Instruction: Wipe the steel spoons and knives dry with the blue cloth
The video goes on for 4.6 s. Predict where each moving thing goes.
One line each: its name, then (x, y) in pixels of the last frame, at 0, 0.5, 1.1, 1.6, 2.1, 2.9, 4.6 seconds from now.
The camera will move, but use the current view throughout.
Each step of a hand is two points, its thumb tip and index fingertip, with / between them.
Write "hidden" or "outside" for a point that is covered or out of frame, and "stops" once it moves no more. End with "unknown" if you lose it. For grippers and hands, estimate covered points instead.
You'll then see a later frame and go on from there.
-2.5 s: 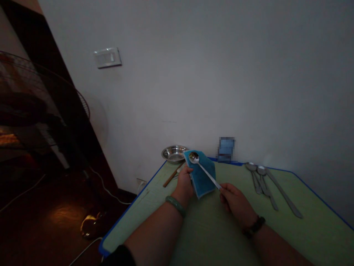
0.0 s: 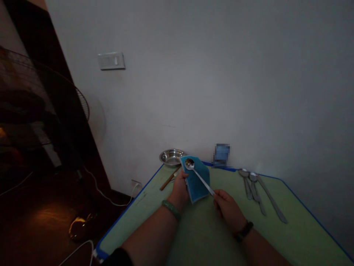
right hand: (213, 195)/(212, 200) (214, 195)/(212, 200) (210, 193)/(210, 203) (214, 192)/(216, 204) (210, 201)/(216, 213) (212, 198)/(216, 210) (213, 196)/(215, 209)

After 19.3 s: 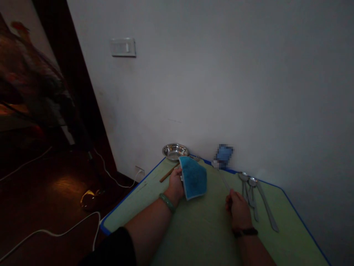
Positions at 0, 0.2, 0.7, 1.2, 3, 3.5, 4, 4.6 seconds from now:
blue cloth: (193, 178) (193, 178) (193, 177) (193, 178) (188, 175) (181, 170) stops
long steel spoon: (223, 180) (231, 181) (237, 185) (243, 188) stops
left hand: (185, 168)/(185, 173) (185, 167)/(185, 173) (185, 168)/(185, 173) (185, 168)/(186, 172) (180, 166)/(180, 168) (172, 164)/(176, 162) (171, 163)/(174, 162) (173, 164)/(173, 167)

